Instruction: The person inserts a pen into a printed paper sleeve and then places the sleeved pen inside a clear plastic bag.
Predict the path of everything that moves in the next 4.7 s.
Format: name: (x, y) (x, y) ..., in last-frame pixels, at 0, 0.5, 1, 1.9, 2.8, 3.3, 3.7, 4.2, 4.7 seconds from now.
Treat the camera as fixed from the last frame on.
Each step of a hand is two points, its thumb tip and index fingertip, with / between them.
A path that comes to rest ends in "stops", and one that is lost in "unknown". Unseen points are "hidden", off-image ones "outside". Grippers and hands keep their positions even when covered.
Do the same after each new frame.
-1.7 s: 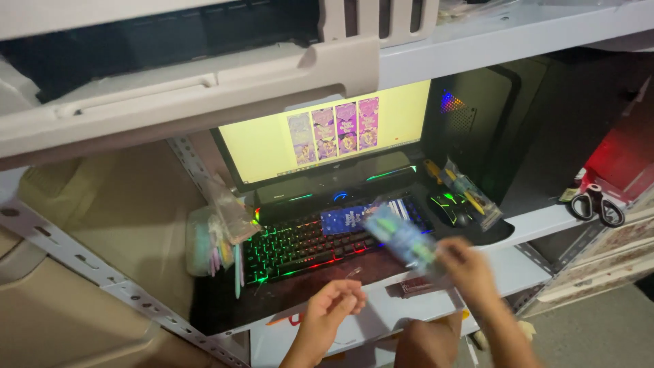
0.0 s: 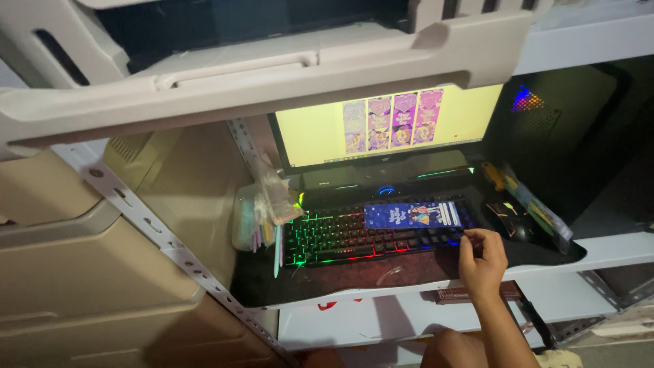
dark blue printed paper sleeve: (411, 216) (411, 216) (411, 216) (411, 216) (404, 217) (412, 215) (416, 209) (384, 263) (386, 285)
pink pen: hidden hidden hidden hidden (253, 248) (297, 248) (315, 251) (403, 293) (396, 302)
right hand: (467, 236)/(468, 234) (465, 238)/(464, 236) (468, 239)/(467, 235) (456, 237)/(458, 236) (430, 225)/(435, 198) (441, 215)/(444, 199) (445, 202)/(450, 199) (420, 285)/(427, 281) (399, 319)/(403, 308)

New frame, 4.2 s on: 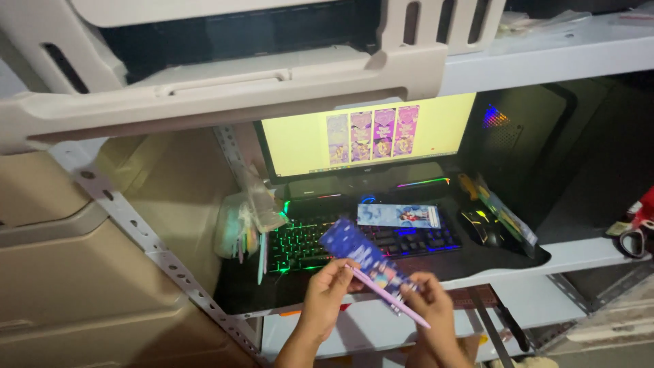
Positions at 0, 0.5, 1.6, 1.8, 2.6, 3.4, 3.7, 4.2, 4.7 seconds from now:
dark blue printed paper sleeve: (368, 264) (369, 282) (371, 308) (371, 313) (370, 325) (373, 321) (371, 321) (370, 320) (376, 318)
pink pen: (386, 295) (379, 303) (418, 272) (418, 272) (404, 274) (399, 275) (395, 277) (386, 292) (383, 303)
left hand: (350, 269)/(359, 268) (361, 282)/(369, 281) (375, 317)/(379, 288) (373, 314)/(379, 286) (377, 315)/(382, 285) (376, 326)/(384, 278) (376, 327)/(383, 279) (379, 334)/(381, 275) (384, 333)/(384, 274)
right hand: (403, 288)/(409, 285) (383, 320)/(387, 309) (425, 267)/(419, 263) (423, 268)/(417, 264) (401, 275)/(403, 262) (407, 256)/(410, 235) (403, 255)/(407, 237) (400, 260)/(397, 252) (397, 266)/(388, 260)

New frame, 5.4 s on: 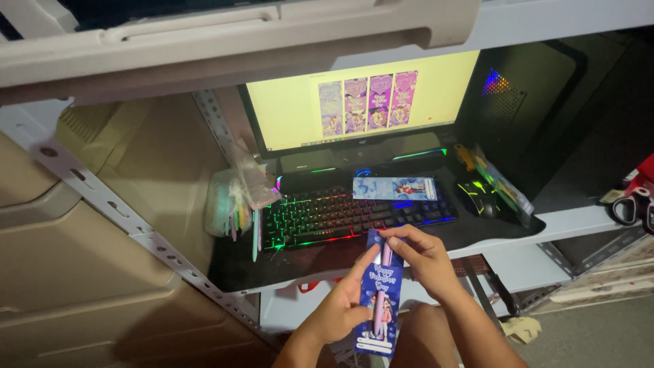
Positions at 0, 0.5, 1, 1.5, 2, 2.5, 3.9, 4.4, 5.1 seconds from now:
dark blue printed paper sleeve: (380, 292) (380, 287) (369, 277) (360, 251) (361, 235) (365, 236) (375, 239) (372, 235) (362, 223)
pink pen: (382, 287) (381, 285) (372, 274) (361, 248) (364, 231) (366, 231) (376, 235) (377, 232) (364, 219)
left hand: (372, 310)/(378, 246) (377, 307)/(375, 244) (373, 293)/(360, 236) (297, 221)/(299, 209) (258, 199)/(259, 214) (257, 201)/(258, 208) (269, 213)/(261, 205) (273, 213)/(262, 203) (260, 214)/(260, 220)
right hand: (391, 241)/(382, 237) (387, 239)/(379, 236) (383, 247)/(381, 224) (362, 250)/(361, 247) (362, 232)/(360, 229) (365, 235)/(362, 231) (374, 232)/(378, 225) (375, 237)/(382, 224) (365, 231)/(384, 211)

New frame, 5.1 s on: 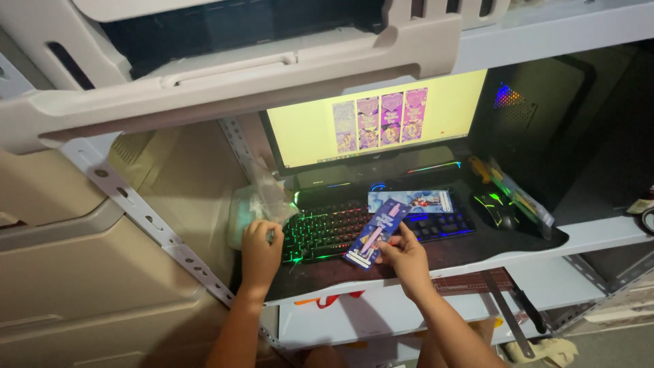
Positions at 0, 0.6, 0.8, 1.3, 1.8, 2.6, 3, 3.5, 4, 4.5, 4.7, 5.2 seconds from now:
clear plastic bag: (268, 213) (282, 214) (299, 231) (358, 294) (380, 303) (379, 300) (376, 296) (380, 296) (379, 298) (380, 305) (382, 305) (378, 293)
left hand: (278, 227)/(278, 233) (295, 232)/(292, 228) (300, 241)/(305, 238) (348, 278)/(353, 269) (372, 301)/(385, 290) (368, 286)/(373, 278) (381, 297)/(383, 282) (385, 304)/(380, 303) (388, 306)/(374, 307) (386, 300)/(374, 300) (393, 303)/(380, 305) (392, 341)/(368, 253)
right hand: (380, 243)/(398, 223) (377, 249)/(379, 238) (383, 246)/(383, 241) (377, 286)/(371, 285) (395, 283)/(388, 287) (400, 276)/(398, 274) (395, 275)/(395, 274) (391, 275)/(395, 276) (397, 281)/(391, 293) (395, 286)/(385, 293) (388, 277)/(388, 293) (389, 289)/(388, 290)

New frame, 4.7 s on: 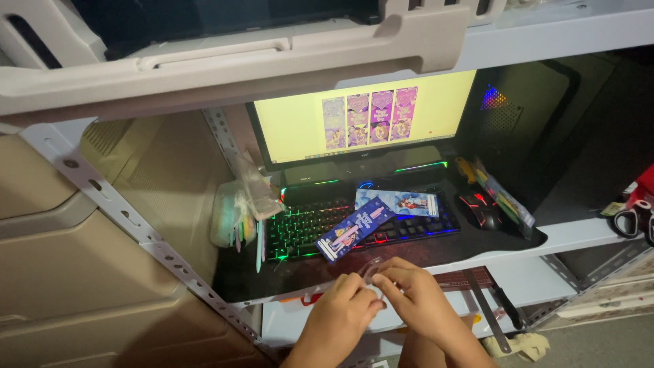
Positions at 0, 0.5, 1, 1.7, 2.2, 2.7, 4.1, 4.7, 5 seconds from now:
dark blue printed paper sleeve: (356, 229) (356, 229) (356, 229) (356, 229) (356, 229) (356, 229) (373, 237) (402, 217) (405, 224)
pink pen: (357, 228) (357, 228) (357, 228) (357, 228) (357, 228) (357, 228) (375, 232) (403, 219) (405, 226)
clear plastic bag: (370, 305) (367, 293) (370, 285) (366, 275) (362, 291) (347, 320) (346, 319) (353, 305) (354, 309)
left hand: (381, 302)/(368, 304) (380, 341)/(357, 253) (365, 301)/(367, 268) (358, 301)/(348, 257) (372, 297)/(378, 268) (356, 303)/(347, 303) (347, 297)/(348, 297) (363, 279)/(360, 275) (366, 278)/(356, 278)
right hand: (376, 277)/(376, 292) (378, 289)/(376, 290) (396, 279)/(379, 283) (396, 261)/(383, 270) (371, 293)/(366, 296) (370, 256)/(366, 265) (383, 255)/(396, 236) (398, 251)/(408, 236) (398, 264)/(411, 238)

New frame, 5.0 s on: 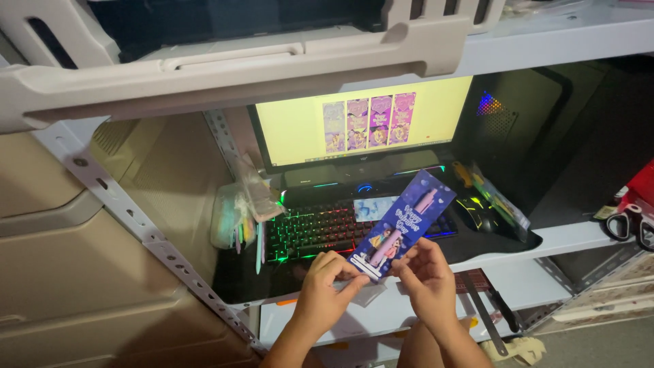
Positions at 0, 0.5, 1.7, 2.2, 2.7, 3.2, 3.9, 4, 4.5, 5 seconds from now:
dark blue printed paper sleeve: (404, 226) (407, 234) (388, 250) (387, 261) (383, 267) (380, 273) (368, 288) (363, 292) (362, 297) (359, 308)
pink pen: (404, 228) (406, 235) (389, 250) (387, 259) (384, 267) (380, 273) (369, 287) (365, 291) (361, 297) (357, 307)
left hand: (365, 279)/(356, 279) (367, 275)/(361, 275) (367, 283)/(357, 282) (367, 284)/(358, 281) (356, 273)/(349, 277) (365, 280)/(355, 281) (367, 273)/(357, 275) (370, 272)/(360, 272) (368, 264)/(361, 263) (368, 261)/(362, 262)
right hand: (397, 265)/(409, 240) (401, 268)/(412, 245) (412, 246)/(402, 238) (419, 227)/(419, 228) (420, 236)/(416, 234) (411, 240)/(405, 225) (391, 252)/(388, 238) (385, 262)/(381, 246) (384, 277)/(370, 271) (370, 297)/(366, 284)

